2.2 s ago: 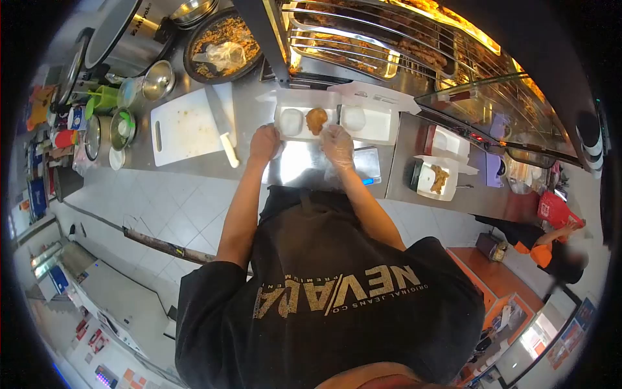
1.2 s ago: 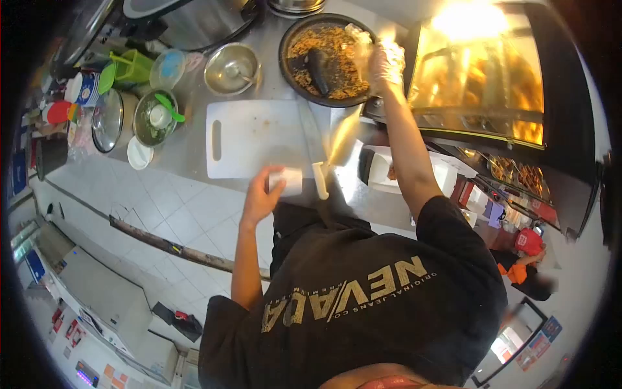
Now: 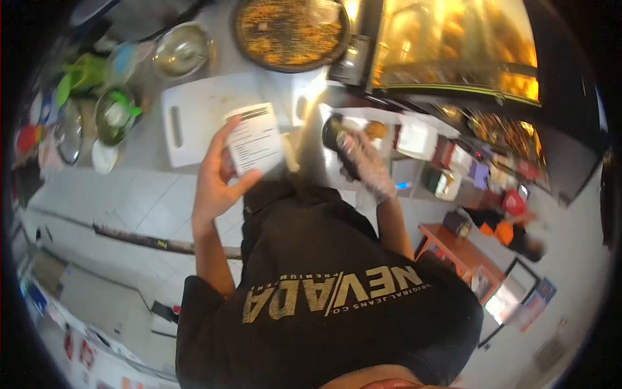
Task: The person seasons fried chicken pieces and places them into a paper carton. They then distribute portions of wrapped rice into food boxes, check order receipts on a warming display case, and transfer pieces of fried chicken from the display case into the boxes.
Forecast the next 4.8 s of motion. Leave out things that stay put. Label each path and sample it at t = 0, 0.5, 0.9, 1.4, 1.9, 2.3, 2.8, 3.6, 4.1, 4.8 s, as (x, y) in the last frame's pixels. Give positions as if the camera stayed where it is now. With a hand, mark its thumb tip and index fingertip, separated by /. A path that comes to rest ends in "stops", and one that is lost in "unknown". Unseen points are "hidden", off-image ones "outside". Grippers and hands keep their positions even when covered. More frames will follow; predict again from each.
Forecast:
black stone pestle: (335, 134) (394, 130) (382, 129) (333, 95) (283, 44) stops
white order receipt: (255, 139) (301, 170) (273, 169) (243, 153) (275, 155) (410, 171) (456, 195) (545, 219) (547, 214) (468, 230)
sliding glass display door: hidden hidden hidden hidden hidden (509, 157) (494, 139) (470, 105) (451, 94) (451, 94)
left hand: (260, 174)/(241, 121) (301, 190)/(291, 149) (276, 194)/(264, 153) (244, 172)/(234, 138) (267, 162)/(271, 134) (398, 191)/(411, 157) (451, 209)/(456, 186) (548, 215)/(553, 205) (558, 206)/(554, 204) (479, 209)/(474, 200)
right hand: (346, 139)/(343, 134) (386, 134)/(397, 126) (380, 131)/(388, 127) (337, 93)/(341, 86) (339, 108)/(339, 108) (519, 182)/(515, 184) (521, 170)/(520, 169) (509, 167)/(515, 163) (498, 163)/(507, 158) (525, 171)/(526, 170)

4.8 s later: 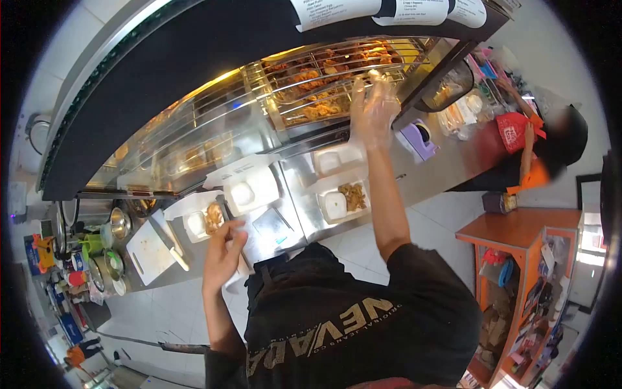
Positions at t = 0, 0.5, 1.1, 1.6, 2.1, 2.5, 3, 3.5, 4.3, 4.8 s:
box with rice and popcorn chicken: (344, 200) (344, 200) (344, 200) (344, 200) (344, 200) (344, 200) (344, 200) (345, 200) (440, 167) (444, 167)
white order receipt: (238, 272) (240, 313) (259, 334) (244, 324) (213, 313) (214, 267) (214, 251) (310, 230) hidden hidden
fried chicken drumstick: hidden hidden hidden (294, 168) (261, 189) stops
left hand: (244, 234)/(243, 227) (225, 287)/(232, 288) (238, 314)/(247, 314) (226, 306)/(234, 305) (202, 299)/(203, 290) (203, 266)/(205, 260) (211, 251)/(208, 243) (314, 213)/(305, 221) (409, 185)/(399, 192) (185, 235)/(183, 246)
right hand: (357, 84)/(368, 78) (331, 83)/(346, 76) (351, 66)/(354, 66) (289, 172)/(289, 167) (261, 219)/(263, 212) (259, 246)/(264, 242) (322, 239)/(329, 236) (371, 205)/(374, 204) (440, 177)/(443, 176) (217, 231)/(221, 229)

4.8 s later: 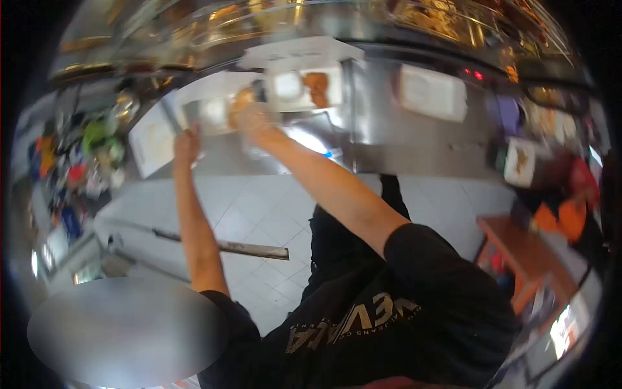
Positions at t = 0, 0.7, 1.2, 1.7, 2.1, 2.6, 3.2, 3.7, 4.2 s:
black-sided box with rice and chicken: (229, 112) (347, 170) (470, 157) (477, 159) (483, 159) stops
red-sided meal box with rice: (303, 88) (303, 88) (303, 88) (303, 88) (303, 88) (303, 88) (301, 89) (308, 92) (401, 140)
white order receipt: hidden (313, 214) (480, 187) hidden hidden hidden hidden hidden hidden
fried chicken drumstick: (317, 88) (317, 88) (317, 88) (317, 88) (317, 88) (317, 88) (319, 90) (320, 92) (405, 139)
left hand: (198, 126)/(194, 139) (315, 188)/(311, 194) (479, 189)/(481, 176) (479, 150)/(476, 143) (491, 152)/(493, 144) (442, 168)/(432, 167) unknown
right hand: (242, 128)/(247, 126) (389, 198)/(390, 200) (490, 179)/(489, 180) (490, 179)/(489, 179) (493, 177)/(491, 178) (514, 179)/(507, 183) (343, 89)/(353, 94) (346, 105)/(350, 106) (418, 159)/(419, 161)

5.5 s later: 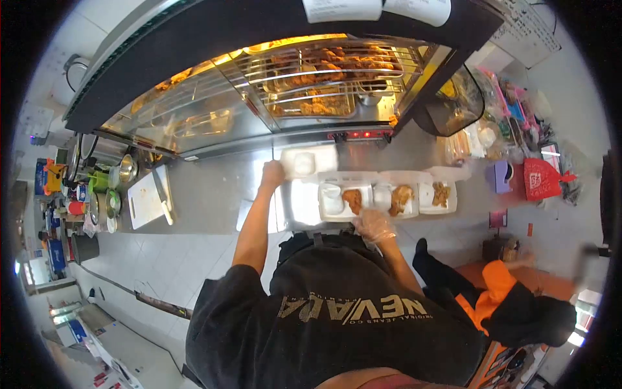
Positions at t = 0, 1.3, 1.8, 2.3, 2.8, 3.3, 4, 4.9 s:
paper box with only wrapped rice: (309, 160) (228, 169) stops
left hand: (279, 171)/(277, 170) (315, 50)/(274, 34) (309, 23)/(269, 11) (302, 30)/(268, 25) (416, 52)/(389, 17) (288, 242)/(284, 232) (319, 192)/(308, 162) (394, 29)/(385, 4)
right hand: (354, 219)/(365, 220) (390, 253)/(398, 258) (390, 264)/(394, 266) (387, 248)/(386, 253) (389, 252)/(389, 256) (372, 260)/(372, 259) (373, 261)/(370, 262) (391, 239)/(389, 244)

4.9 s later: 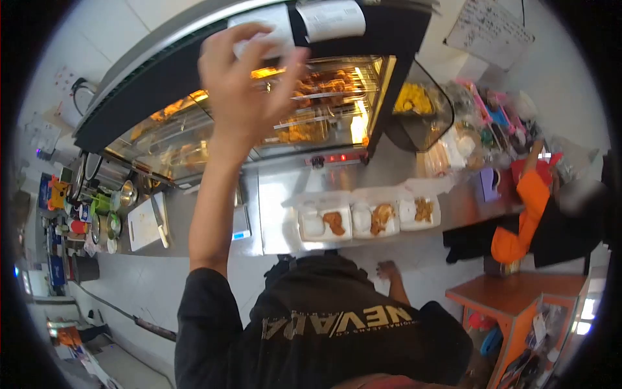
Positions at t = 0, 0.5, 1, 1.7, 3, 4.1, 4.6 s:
black-sided box with rice and chicken: (375, 219) (375, 219) (375, 219) (375, 184) stops
red-sided meal box with rice: (325, 223) (326, 223) (326, 211) (324, 185) stops
fried chicken drumstick: (333, 222) (335, 220) (334, 211) (335, 185) stops
left hand: (296, 55)/(282, 38) (298, 222)/(288, 228) (300, 209)/(301, 215) (303, 189)/(295, 194) (313, 237)/(310, 226) (332, 246)/(340, 239) (272, 138)/(272, 130)
right hand: (380, 261)/(378, 265) (420, 231)/(414, 235) (417, 218)/(410, 224) (384, 193)/(380, 193) (318, 240)/(317, 234) (371, 186)/(355, 178) (374, 202)/(368, 209)

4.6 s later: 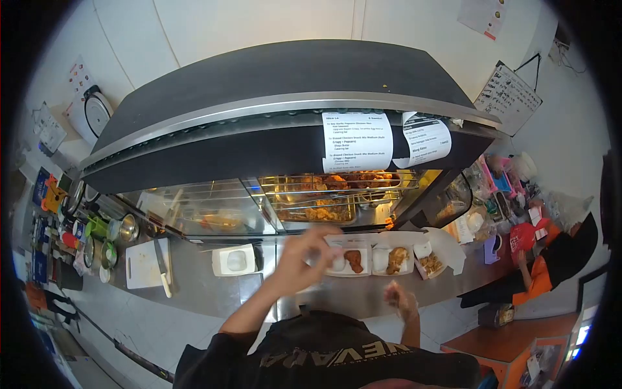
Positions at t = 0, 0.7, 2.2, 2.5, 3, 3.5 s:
left hand: (339, 251)/(338, 242) (333, 180)/(329, 183) (258, 315)/(253, 314) (229, 288)/(225, 292) (192, 279)/(195, 283) (137, 227)/(139, 225)
right hand: (397, 285)/(390, 291) (379, 326)/(374, 329) (368, 324)/(371, 330) (325, 309)/(332, 314) (326, 324)/(330, 329) (308, 328)/(314, 335)

